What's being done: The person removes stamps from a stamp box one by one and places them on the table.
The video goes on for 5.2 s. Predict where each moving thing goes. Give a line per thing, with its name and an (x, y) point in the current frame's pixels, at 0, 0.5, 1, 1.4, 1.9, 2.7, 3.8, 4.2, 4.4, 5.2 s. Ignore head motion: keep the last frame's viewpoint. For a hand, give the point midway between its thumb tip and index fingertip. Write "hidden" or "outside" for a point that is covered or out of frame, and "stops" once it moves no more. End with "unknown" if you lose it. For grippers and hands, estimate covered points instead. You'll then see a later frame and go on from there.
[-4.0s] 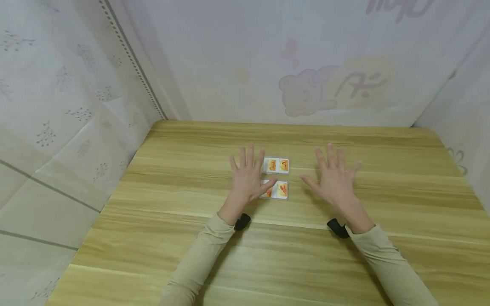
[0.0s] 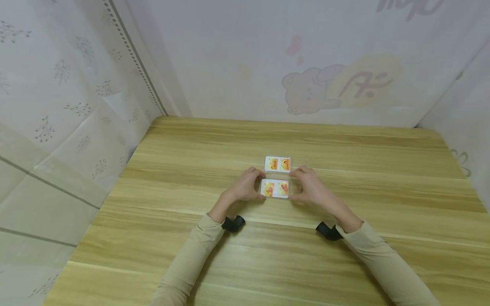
clear plastic box lid: (282, 184) (292, 186) (304, 187) (312, 188) (323, 187) (339, 191) (353, 197) stops
right hand: (285, 187) (297, 188) (307, 189) (313, 190) (324, 190) (340, 194) (355, 200) stops

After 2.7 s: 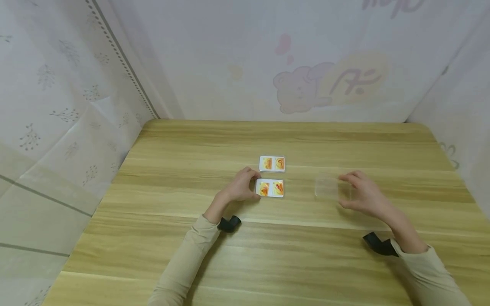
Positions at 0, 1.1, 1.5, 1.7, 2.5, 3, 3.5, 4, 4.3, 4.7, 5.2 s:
clear plastic box lid: (333, 189) (347, 194) stops
right hand: (334, 191) (348, 196) (349, 197) (348, 197) (346, 197) (346, 197) (345, 197) (335, 190) (327, 187) (319, 184) (310, 182)

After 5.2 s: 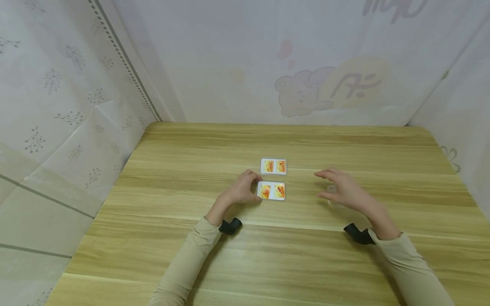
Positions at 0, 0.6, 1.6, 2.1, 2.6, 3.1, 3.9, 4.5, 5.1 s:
right hand: (311, 185) (302, 185) (283, 186) (276, 187) stops

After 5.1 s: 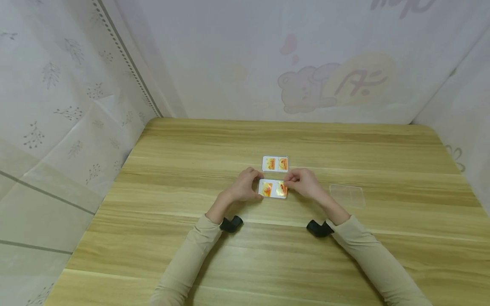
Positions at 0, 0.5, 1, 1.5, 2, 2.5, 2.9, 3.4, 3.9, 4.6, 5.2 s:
yellow and red stamp: (282, 190) (285, 190) (293, 188) (302, 189) (309, 190) (314, 192) stops
right hand: (279, 185) (283, 185) (291, 185) (300, 185) (308, 187) (312, 187) (313, 188) (312, 188) (313, 188) (308, 182) (297, 180)

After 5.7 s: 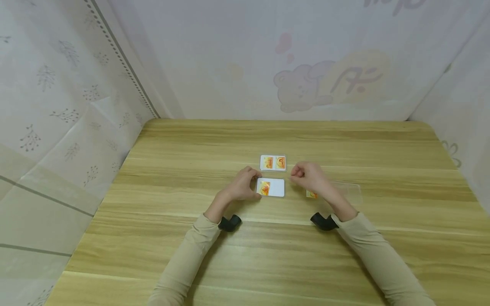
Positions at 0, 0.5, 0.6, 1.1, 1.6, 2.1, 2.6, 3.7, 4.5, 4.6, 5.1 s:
yellow and orange stamp: (265, 189) (265, 189) (265, 189) (265, 189) (265, 189) (265, 189) (265, 189) (264, 188) (270, 186) (272, 186) (281, 187)
right hand: (287, 179) (280, 179) (278, 179) (269, 179) (264, 180) (261, 184) (260, 186) (261, 185) (269, 182) (270, 181) (279, 182)

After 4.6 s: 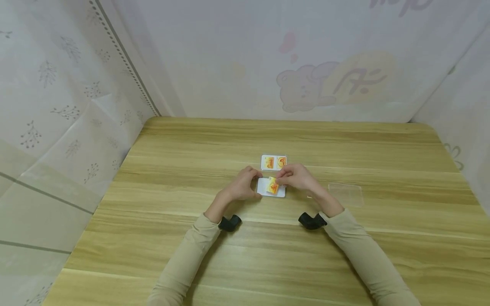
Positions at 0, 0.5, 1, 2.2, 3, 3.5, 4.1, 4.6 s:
yellow and orange stamp: (273, 186) (282, 187) (293, 188) (296, 190) stops
left hand: (255, 188) (255, 189) (255, 189) (256, 189) (286, 176) (302, 177) (322, 185) (330, 188)
right hand: (271, 182) (280, 182) (290, 183) (294, 185) (307, 179) (322, 179) (341, 186) (353, 187)

